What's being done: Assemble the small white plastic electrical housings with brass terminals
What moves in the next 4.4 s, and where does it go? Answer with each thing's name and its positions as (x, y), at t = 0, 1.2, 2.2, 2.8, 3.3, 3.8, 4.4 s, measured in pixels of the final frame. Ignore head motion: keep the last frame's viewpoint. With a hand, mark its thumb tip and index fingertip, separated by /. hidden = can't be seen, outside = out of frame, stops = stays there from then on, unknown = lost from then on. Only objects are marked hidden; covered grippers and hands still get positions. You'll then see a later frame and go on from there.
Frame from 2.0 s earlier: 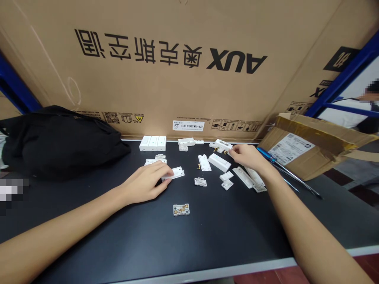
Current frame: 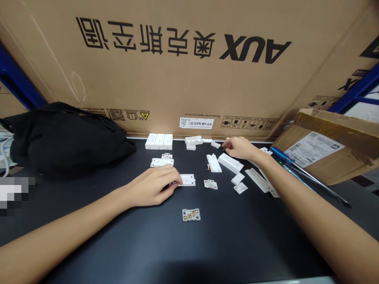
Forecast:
white oblong plastic casing piece: hidden (240, 144) (259, 148) (269, 151) hidden hidden hidden
left hand: (175, 184)/(180, 186) (169, 173)/(173, 174) (171, 174)/(173, 176) (170, 175)/(173, 178) (172, 176)/(174, 179) (177, 185)/(179, 182) (177, 187)/(179, 184)
right hand: (228, 150)/(222, 149) (238, 145)/(231, 141) (269, 151)/(271, 150) (262, 154)/(270, 150) (251, 152)/(246, 149) (254, 158)/(247, 157) (219, 166)/(213, 160)

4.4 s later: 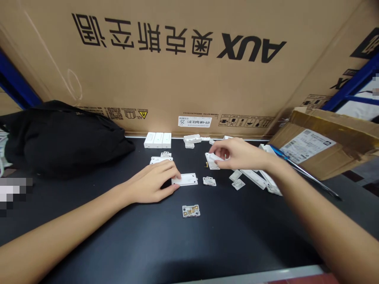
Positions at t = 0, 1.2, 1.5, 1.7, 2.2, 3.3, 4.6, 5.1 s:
right hand: (218, 164)/(212, 158) (246, 156)/(238, 150) (248, 157)/(239, 150) (248, 156)/(239, 152) (243, 153)/(235, 153) (241, 147)/(240, 143) unknown

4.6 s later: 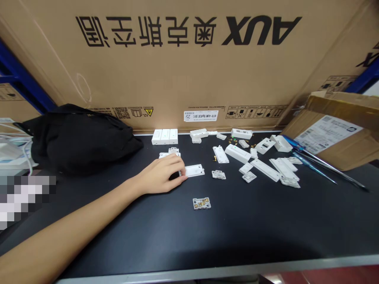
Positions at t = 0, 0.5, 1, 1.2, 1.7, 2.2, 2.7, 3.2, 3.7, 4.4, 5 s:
small white slotted terminal cap: (249, 177) (249, 177) (249, 177) (249, 177) (249, 177) (242, 182) (225, 176) (201, 177) (199, 178) (208, 190) (201, 201)
left hand: (184, 177)/(182, 177) (184, 178)/(183, 178) (185, 181)/(184, 181) (184, 178)/(183, 178) (180, 172)/(183, 173) (181, 171)/(183, 173) (190, 174)/(190, 171) (197, 179)/(198, 176) (196, 180)/(198, 176) (192, 208)/(191, 186) (193, 213)/(195, 199)

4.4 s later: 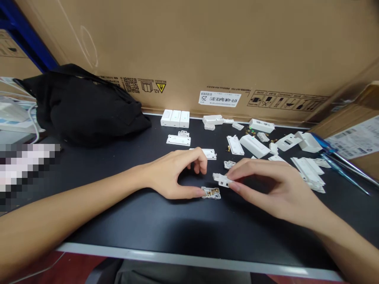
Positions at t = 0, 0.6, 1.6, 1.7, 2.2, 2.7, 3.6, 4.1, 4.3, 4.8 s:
white flat base plate: (206, 154) (206, 154) (206, 154) (206, 154) (206, 154) (206, 154) (205, 158) (205, 167) (214, 175) (219, 200)
small white holder with brass terminals: (211, 192) (210, 193) (212, 192) (212, 192) (212, 193) (221, 217) (222, 207) (221, 208) (222, 210) (224, 196)
small white slotted terminal cap: (222, 181) (210, 191) (212, 191) (211, 191) (211, 194) (224, 223) (224, 212) (225, 213) (227, 216) (228, 201)
left hand: (203, 197)/(203, 174) (202, 202)/(207, 188) (203, 197)/(201, 197) (203, 196)/(200, 198) (203, 196)/(199, 199) (210, 220)/(209, 224) (196, 156)/(196, 160) (196, 169)/(198, 167) (200, 176)/(202, 174) (206, 203)/(207, 201)
right hand: (229, 184)/(227, 183) (222, 195)/(216, 197) (217, 195)/(214, 197) (216, 195)/(214, 197) (217, 196)/(213, 195) (230, 224)/(223, 225) (232, 218)/(226, 214) (232, 220)/(227, 216) (232, 221)/(227, 217) (235, 208)/(231, 200)

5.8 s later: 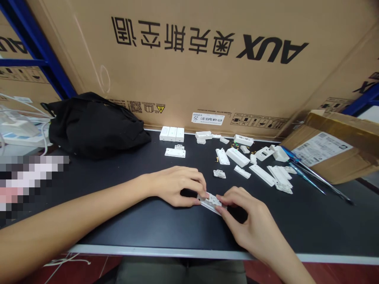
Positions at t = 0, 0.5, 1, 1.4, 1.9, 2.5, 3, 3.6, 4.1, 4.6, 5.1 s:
white oblong housing cover with green mark: (237, 157) (237, 157) (237, 157) (237, 157) (237, 157) (237, 157) (236, 146) (236, 178) (248, 201) (242, 205) (234, 199)
white flat base plate: (210, 204) (210, 202) (207, 201) (208, 201) (208, 200) (207, 197) (206, 194) (205, 193) (205, 191) (209, 195) (209, 197)
small white holder with brass terminals: (213, 201) (212, 199) (210, 198) (210, 198) (211, 198) (207, 195) (206, 193) (207, 193) (207, 191) (211, 196) (211, 197)
small white slotted terminal cap: (214, 200) (213, 198) (210, 196) (210, 196) (212, 196) (207, 193) (206, 191) (207, 191) (208, 190) (211, 195) (212, 196)
left hand: (199, 203)/(204, 202) (197, 202)/(202, 200) (196, 201)/(203, 200) (197, 200)/(202, 200) (197, 200)/(202, 199) (191, 198)/(199, 193) (190, 199)/(199, 187) (197, 200)/(201, 180) (202, 204)/(202, 180) (200, 209)/(203, 185) (204, 206)/(206, 183)
right hand: (218, 203)/(218, 209) (218, 202)/(215, 199) (219, 202)/(216, 207) (219, 201)/(216, 208) (218, 199)/(216, 203) (228, 170)/(227, 171) (235, 144)/(232, 143) (241, 186)/(225, 174) (244, 205)/(239, 174) (257, 210)/(241, 188) (233, 205)/(235, 191)

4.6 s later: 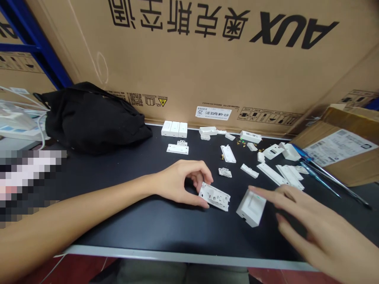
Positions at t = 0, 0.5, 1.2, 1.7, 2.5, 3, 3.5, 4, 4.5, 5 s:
white oblong housing cover with green mark: (251, 207) (243, 202) (220, 195) (224, 195) (222, 192) (221, 194) (222, 194) (219, 194) (224, 202) (223, 193)
left hand: (205, 212)/(209, 186) (210, 209)/(211, 183) (211, 204)/(206, 177) (212, 206)/(205, 182) (210, 209)/(223, 175) (212, 202)/(219, 183) (213, 201)/(222, 184) (208, 203)/(220, 183) (209, 201)/(216, 184) (209, 194)/(212, 176)
right hand: (268, 215)/(250, 190) (242, 209)/(244, 193) (212, 200)/(212, 190) (215, 199)/(212, 185) (219, 196)/(216, 181) (216, 199)/(215, 189) (218, 199)/(215, 188) (216, 200)/(213, 188) (215, 204)/(218, 187) (228, 198)/(241, 222)

